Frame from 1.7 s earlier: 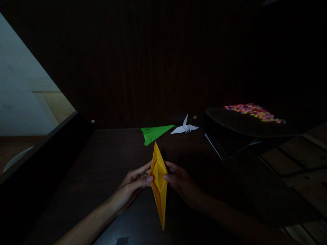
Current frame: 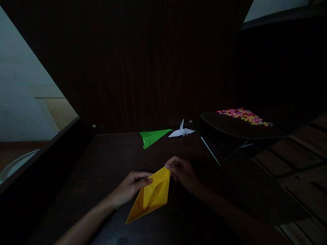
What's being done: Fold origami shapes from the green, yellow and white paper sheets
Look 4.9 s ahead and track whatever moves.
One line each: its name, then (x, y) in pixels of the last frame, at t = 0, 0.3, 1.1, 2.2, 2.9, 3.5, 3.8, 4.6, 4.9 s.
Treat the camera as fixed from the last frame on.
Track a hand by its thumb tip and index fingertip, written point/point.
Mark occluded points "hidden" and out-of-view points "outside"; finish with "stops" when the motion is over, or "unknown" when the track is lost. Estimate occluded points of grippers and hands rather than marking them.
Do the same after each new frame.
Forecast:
yellow origami paper boat: (152, 194) (163, 161) (171, 142) stops
left hand: (155, 178)/(159, 178) (136, 159)/(143, 162) (136, 162)/(142, 164) (138, 161)/(142, 164) (129, 154)/(130, 152) (139, 171)/(143, 159) (141, 180)/(146, 164) (141, 185)/(147, 166) (141, 184)/(147, 165)
right hand: (166, 164)/(166, 168) (180, 148)/(180, 151) (185, 136)/(186, 138) (188, 133)/(191, 135) (202, 127)/(202, 129) (167, 173)/(161, 161) (162, 181)/(156, 164) stops

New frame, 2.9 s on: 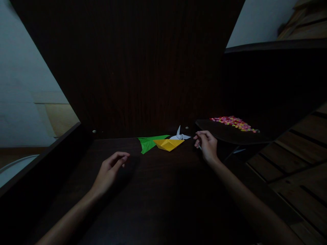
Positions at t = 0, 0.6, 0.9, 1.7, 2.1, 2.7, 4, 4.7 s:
left hand: (129, 157)/(129, 156) (138, 175)/(142, 163) (140, 184)/(145, 168) (140, 189)/(146, 170) stops
right hand: (197, 132)/(197, 134) (165, 177)/(159, 165) (160, 185)/(154, 169) stops

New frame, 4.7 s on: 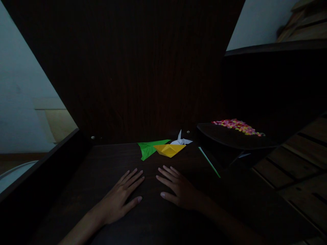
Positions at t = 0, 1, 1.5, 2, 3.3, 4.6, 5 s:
yellow origami paper boat: (170, 150) (170, 150) (170, 150) (170, 150) (167, 151) (157, 161) (146, 172)
right hand: (162, 197)/(156, 178) (163, 197)/(156, 177) (162, 197)/(156, 178) (162, 197)/(156, 178) (171, 159)/(165, 157) (165, 168)/(163, 166) (156, 177)/(154, 177)

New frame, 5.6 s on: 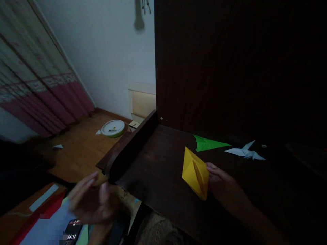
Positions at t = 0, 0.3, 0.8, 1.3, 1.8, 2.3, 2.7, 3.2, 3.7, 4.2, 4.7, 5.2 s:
yellow origami paper boat: (195, 174) (188, 163) (195, 158) (199, 156) (199, 156) (204, 149) (204, 144) (201, 148) (191, 152) (196, 170) (204, 156) (196, 148)
left hand: (109, 182)/(95, 178) (197, 165)/(187, 151) (197, 151)/(190, 144) (205, 150)/(197, 143) (203, 152)/(192, 144) (206, 154)/(196, 139) (205, 152)/(198, 138) (197, 153)/(194, 142) (188, 155)/(187, 151) (199, 168)/(196, 158) (193, 145)/(189, 144) (188, 136)/(183, 135)
right hand: (205, 167)/(202, 169) (197, 161)/(194, 157) (198, 158)/(201, 152) (203, 155)/(204, 153) (202, 156)/(210, 151) (206, 157)/(211, 146) (212, 152)/(212, 144) (206, 157)/(201, 152) (201, 166)/(194, 157) (202, 163)/(200, 160) (224, 158)/(223, 157) (214, 162)/(212, 165)

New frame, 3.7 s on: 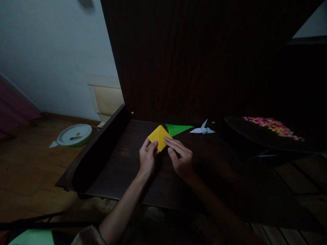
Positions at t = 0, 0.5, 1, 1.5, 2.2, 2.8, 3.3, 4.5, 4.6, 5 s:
yellow origami paper boat: (160, 138) (166, 152) (171, 139) (165, 134) (160, 137) (158, 135) (162, 138) (161, 132) stops
left hand: (159, 141)/(158, 138) (168, 150)/(165, 143) (161, 131)/(159, 131) (156, 124)/(153, 125) (153, 125)/(154, 123) (159, 133)/(158, 131) (163, 135)/(158, 132) (159, 133)/(157, 127) (158, 130)/(158, 127) (162, 134)/(163, 131)
right hand: (170, 148)/(163, 141) (169, 145)/(169, 142) (186, 136)/(186, 136) (181, 142)/(180, 145) (159, 135)/(161, 135) (163, 130)/(163, 133) (164, 130)/(165, 133) (167, 126)/(163, 127) (168, 127)/(163, 128) (161, 132)/(162, 132)

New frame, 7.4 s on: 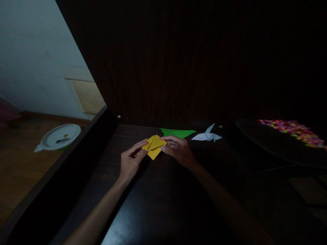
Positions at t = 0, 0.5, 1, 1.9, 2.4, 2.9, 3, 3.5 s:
yellow origami paper boat: (154, 146) (153, 148) (153, 146) (153, 145) (152, 149) (150, 153) (150, 155) (154, 158)
left hand: (149, 149)/(148, 143) (148, 147)/(149, 146) (149, 151)/(149, 143) (152, 151)/(138, 134) (150, 148)/(146, 142) (147, 147)/(147, 146) (148, 148)/(148, 147) (154, 152)/(153, 150)
right hand: (161, 149)/(159, 140) (162, 145)/(157, 142) (163, 148)/(156, 145) (158, 148)/(159, 143) (159, 145)/(158, 141) (159, 144)/(159, 149) (157, 148)/(158, 149) (156, 149)/(155, 150)

